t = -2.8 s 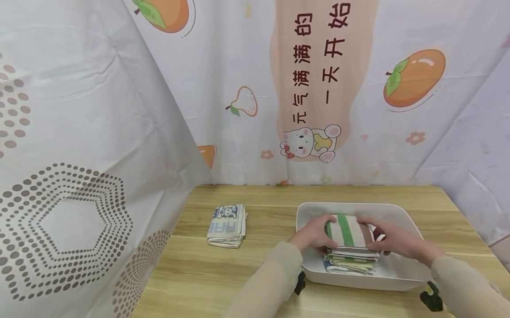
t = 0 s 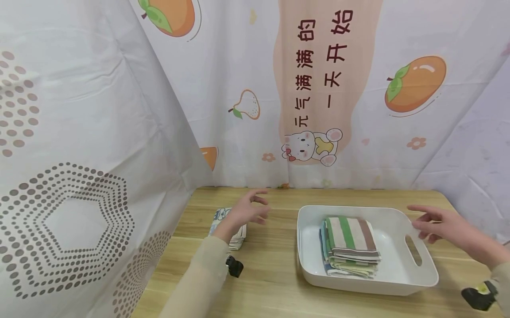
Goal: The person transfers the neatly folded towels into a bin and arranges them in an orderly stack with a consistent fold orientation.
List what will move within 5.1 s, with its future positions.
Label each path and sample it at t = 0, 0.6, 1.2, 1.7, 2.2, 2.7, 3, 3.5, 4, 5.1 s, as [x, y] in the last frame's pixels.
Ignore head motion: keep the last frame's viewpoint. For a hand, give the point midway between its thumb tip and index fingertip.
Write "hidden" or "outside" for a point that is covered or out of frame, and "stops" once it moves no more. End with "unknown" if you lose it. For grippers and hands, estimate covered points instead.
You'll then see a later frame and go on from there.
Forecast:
left hand: [268, 200] [245, 202] [230, 208] [219, 214] [213, 221] [213, 223] [212, 230] stops

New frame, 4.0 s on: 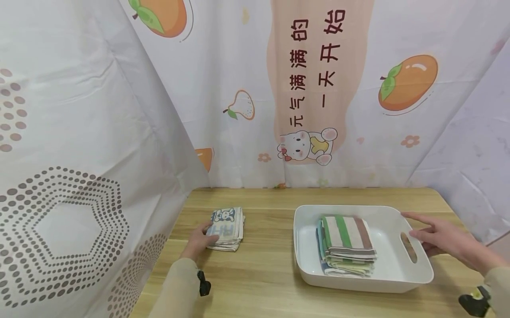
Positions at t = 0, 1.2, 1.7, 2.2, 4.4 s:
white folded towel with blue cartoon print: [226, 227] [226, 227] [227, 228] [229, 227] [276, 194]
left hand: [211, 232] [212, 233] [213, 231] [215, 225] [265, 189]

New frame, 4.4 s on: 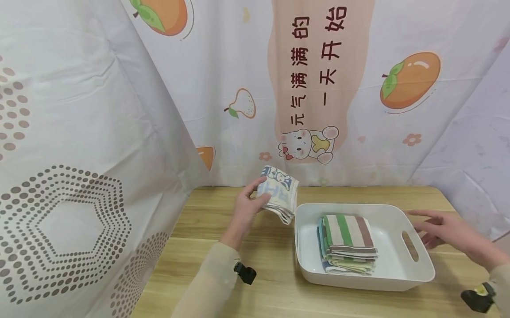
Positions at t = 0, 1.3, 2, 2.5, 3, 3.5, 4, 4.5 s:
white folded towel with blue cartoon print: [277, 193] [319, 200] [339, 218] [346, 223] [347, 222] [347, 226] [342, 224] [338, 216]
left hand: [266, 187] [305, 193] [329, 213] [333, 220] [335, 221] [342, 221] [337, 216] [330, 205]
right hand: [413, 220] [378, 201] [357, 199] [355, 201] [352, 201] [347, 203] [348, 202] [353, 196]

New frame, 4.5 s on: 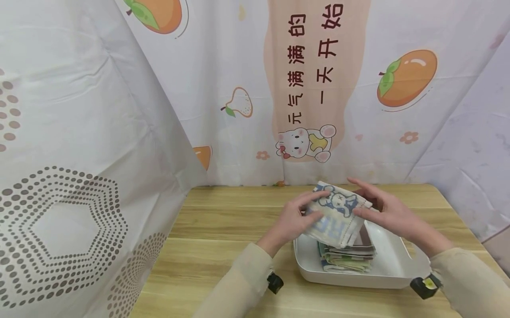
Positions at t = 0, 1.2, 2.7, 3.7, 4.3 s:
white folded towel with blue cartoon print: [335, 215] [330, 207] [346, 217] [345, 227] [345, 231]
left hand: [328, 204] [318, 193] [332, 211] [335, 225] [336, 230]
right hand: [351, 195] [351, 199] [359, 206] [359, 222] [361, 229]

